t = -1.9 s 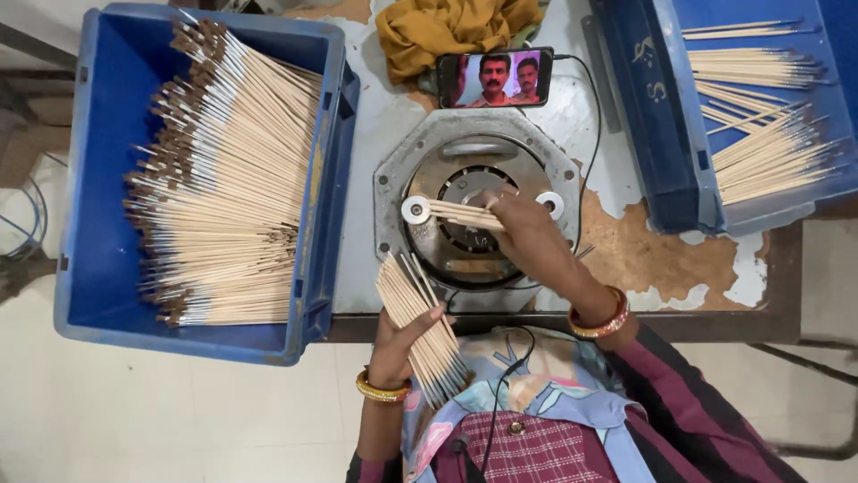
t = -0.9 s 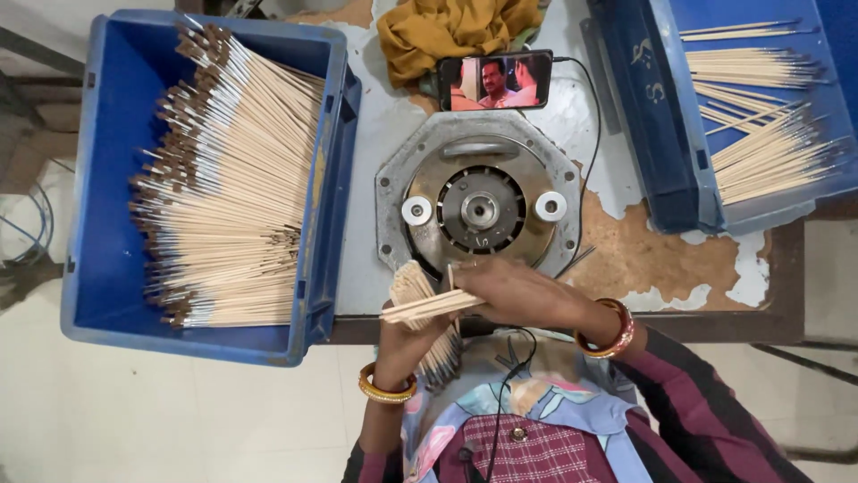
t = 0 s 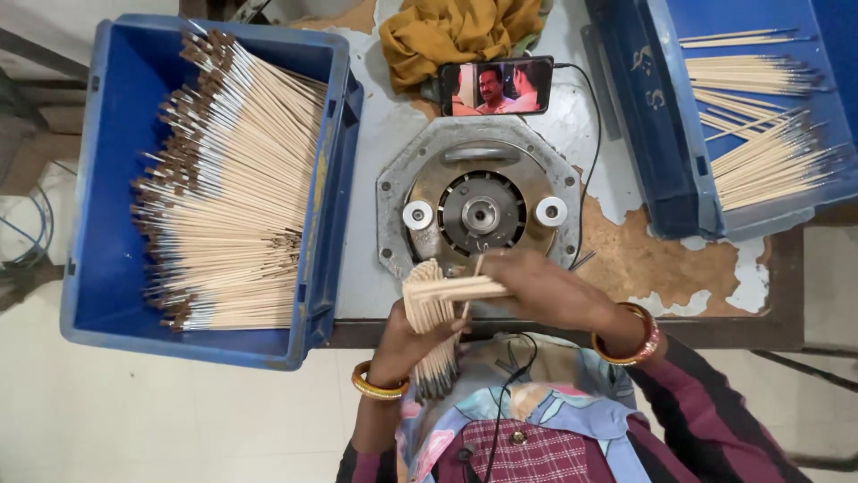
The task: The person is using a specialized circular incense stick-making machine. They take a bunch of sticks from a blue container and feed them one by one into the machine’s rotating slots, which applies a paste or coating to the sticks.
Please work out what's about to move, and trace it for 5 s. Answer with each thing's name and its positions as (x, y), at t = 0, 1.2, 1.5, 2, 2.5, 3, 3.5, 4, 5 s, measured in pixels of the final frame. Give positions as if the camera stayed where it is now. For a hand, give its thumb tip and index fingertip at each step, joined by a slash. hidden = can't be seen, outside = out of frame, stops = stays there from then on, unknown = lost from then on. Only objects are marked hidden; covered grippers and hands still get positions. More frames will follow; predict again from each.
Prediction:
small bunch of wooden-handled brushes: (469, 288) (476, 221) (460, 277) (477, 222) (510, 253) (483, 225) (478, 227) (452, 299) (532, 227)
left hand: (457, 324)/(452, 295) (429, 312)/(431, 298) (452, 322)/(444, 298) (431, 313)/(433, 304) (443, 304)/(438, 291) (440, 318)/(439, 304) (431, 312)/(434, 301) (453, 317)/(450, 299) (435, 303)/(433, 297)
right hand: (496, 298)/(478, 283) (498, 226)/(489, 206) (483, 268)/(472, 244) (501, 223)/(490, 203) (508, 276)/(493, 262) (498, 237)/(485, 214) (507, 225)/(490, 210) (469, 314)/(462, 289) (514, 255)/(512, 230)

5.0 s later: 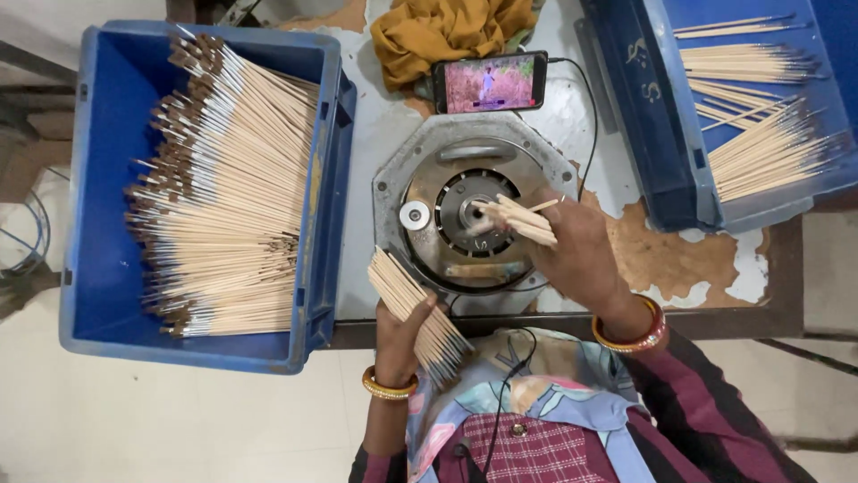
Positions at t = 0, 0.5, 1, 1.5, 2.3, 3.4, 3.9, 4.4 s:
small bunch of wooden-handled brushes: (526, 223) (476, 230) (476, 219) (451, 294) (455, 293) (475, 219) (451, 294) (475, 218)
left hand: (432, 301)/(429, 295) (438, 317)/(432, 300) (425, 302)/(431, 297) (451, 313)/(450, 295) (455, 313)/(454, 295) (430, 298)/(434, 290) (452, 309)/(448, 292) (448, 310)/(443, 296)
right hand: (508, 251)/(505, 227) (486, 230)/(478, 201) (500, 219)/(491, 200) (473, 307)/(468, 287) (473, 307)/(462, 281) (502, 217)/(491, 203) (469, 294)/(455, 268) (501, 216)/(490, 203)

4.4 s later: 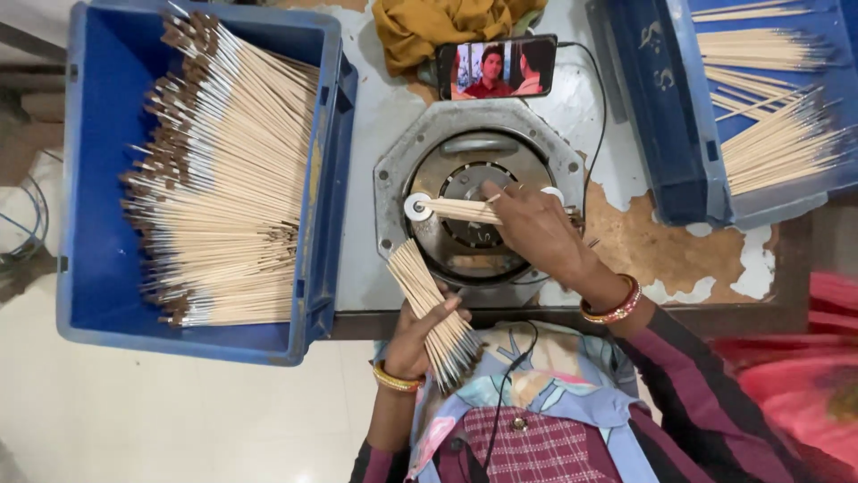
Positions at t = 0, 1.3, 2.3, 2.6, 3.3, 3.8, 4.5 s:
thick bundle of wooden-handled brushes: hidden hidden hidden (227, 198) (205, 254) (115, 199) (142, 239)
left hand: (449, 304)/(444, 289) (450, 312)/(438, 295) (225, 206)/(262, 166) (211, 182)/(229, 154) (245, 255)/(229, 227) (182, 196)/(77, 182) (89, 216)/(101, 210)
right hand: (505, 209)/(495, 195) (753, 155)/(742, 145) (504, 312)/(499, 303) (500, 311)/(499, 301) (526, 310)/(521, 298) (526, 306)/(525, 295) (530, 300)/(523, 288)

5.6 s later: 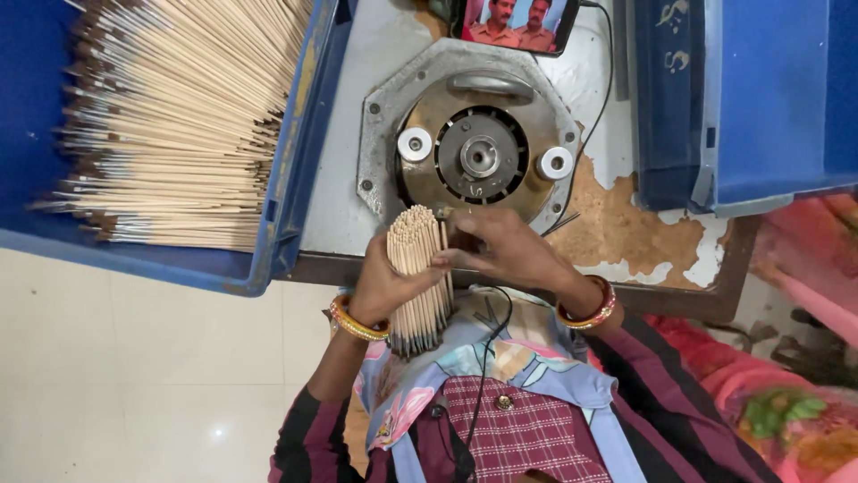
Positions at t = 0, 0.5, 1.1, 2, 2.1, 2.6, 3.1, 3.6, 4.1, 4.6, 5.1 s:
thick bundle of wooden-handled brushes: (418, 279) (399, 278) (422, 272) (394, 283) (402, 289) (401, 268) (402, 281) (394, 265) (404, 281) (406, 284) (413, 262)
small bunch of wooden-handled brushes: hidden (506, 162) (449, 238) (484, 159) (484, 161) (561, 182) (540, 170) (567, 173) (522, 157) (479, 158) (456, 226)
left hand: (439, 269)/(432, 234) (406, 250)/(402, 232) (449, 263)/(437, 224) (399, 258)/(395, 230) (409, 265)/(404, 237) (416, 244)/(405, 221) (419, 257)/(408, 230) (400, 231)/(396, 215) (421, 257)/(410, 225) (411, 244)/(408, 225) (439, 254)/(429, 213)
right hand: (441, 256)/(443, 226) (524, 167)/(518, 161) (455, 253)/(453, 225) (494, 169)/(492, 148) (493, 168)/(489, 146) (532, 204)/(525, 184) (493, 193)/(488, 181) (535, 192)/(540, 172) (490, 190)/(485, 177) (511, 160)/(501, 136) (476, 233)/(470, 205)

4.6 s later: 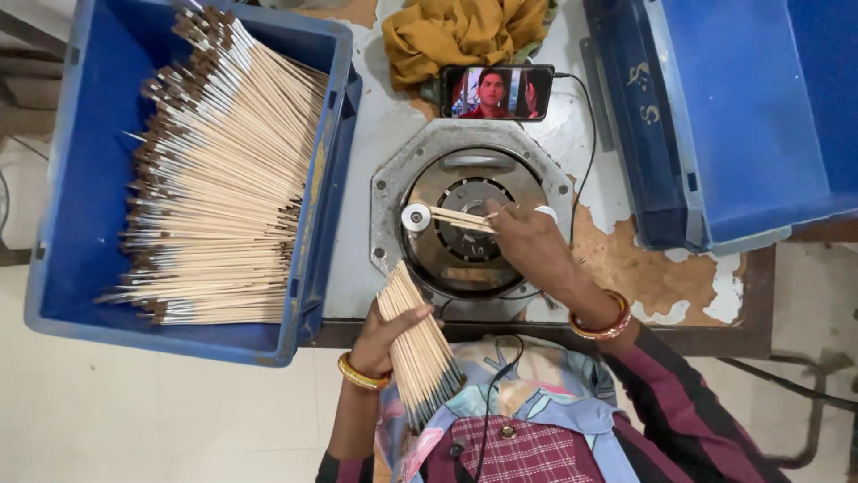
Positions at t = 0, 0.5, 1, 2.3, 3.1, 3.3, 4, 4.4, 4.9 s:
thick bundle of wooden-handled brushes: (418, 343) (420, 324) (431, 323) (408, 343) (405, 331) (409, 333) (410, 341) (422, 330) (412, 336)
small bunch of wooden-handled brushes: (475, 221) (455, 289) (447, 264) (469, 220) (479, 213) (480, 213) (469, 221) (439, 302) (471, 220)
left hand: (419, 306)/(417, 287) (444, 314)/(432, 277) (444, 299)/(437, 274) (416, 317)/(408, 296) (414, 308)/(406, 291) (417, 310)/(411, 294) (414, 313)/(410, 296) (451, 318)/(441, 279) (414, 308)/(409, 288)
right hand: (504, 220)/(493, 201) (474, 294)/(464, 269) (451, 290)/(456, 270) (477, 226)/(477, 218) (491, 220)/(492, 205) (487, 226)/(482, 215) (494, 222)/(485, 206) (462, 303)/(458, 288) (497, 226)/(488, 204)

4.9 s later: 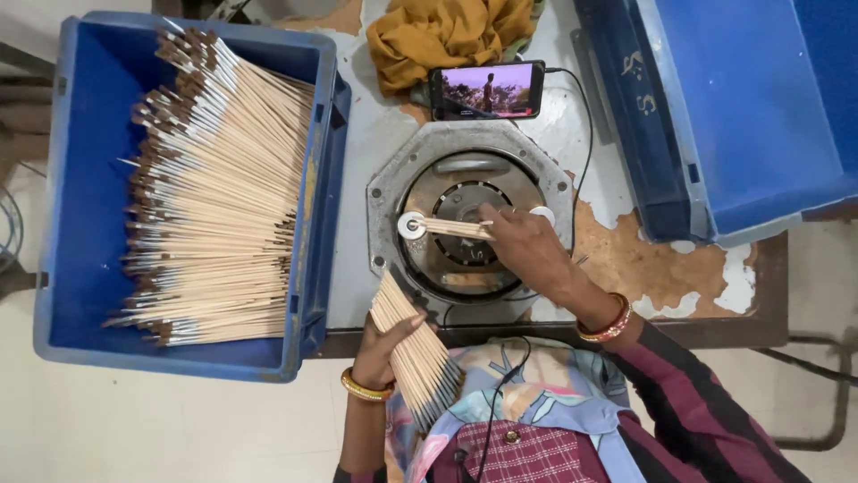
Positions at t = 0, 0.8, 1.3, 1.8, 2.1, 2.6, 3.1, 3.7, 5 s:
small bunch of wooden-handled brushes: (468, 229) (468, 231) (461, 286) (468, 231) (480, 272) (469, 232) (465, 234) (491, 270) (474, 233)
left hand: (415, 320)/(409, 300) (420, 316)/(416, 303) (442, 324)/(432, 281) (430, 323)/(421, 302) (443, 330)/(437, 292) (427, 323)/(417, 306) (415, 306)/(418, 299) (444, 324)/(436, 298) (439, 325)/(429, 306)
right hand: (494, 234)/(484, 213) (493, 240)/(481, 213) (486, 298)/(479, 282) (483, 238)/(475, 219) (495, 297)/(475, 266) (483, 238)/(474, 217) (497, 232)/(485, 208) (506, 289)/(480, 267) (491, 240)/(473, 223)

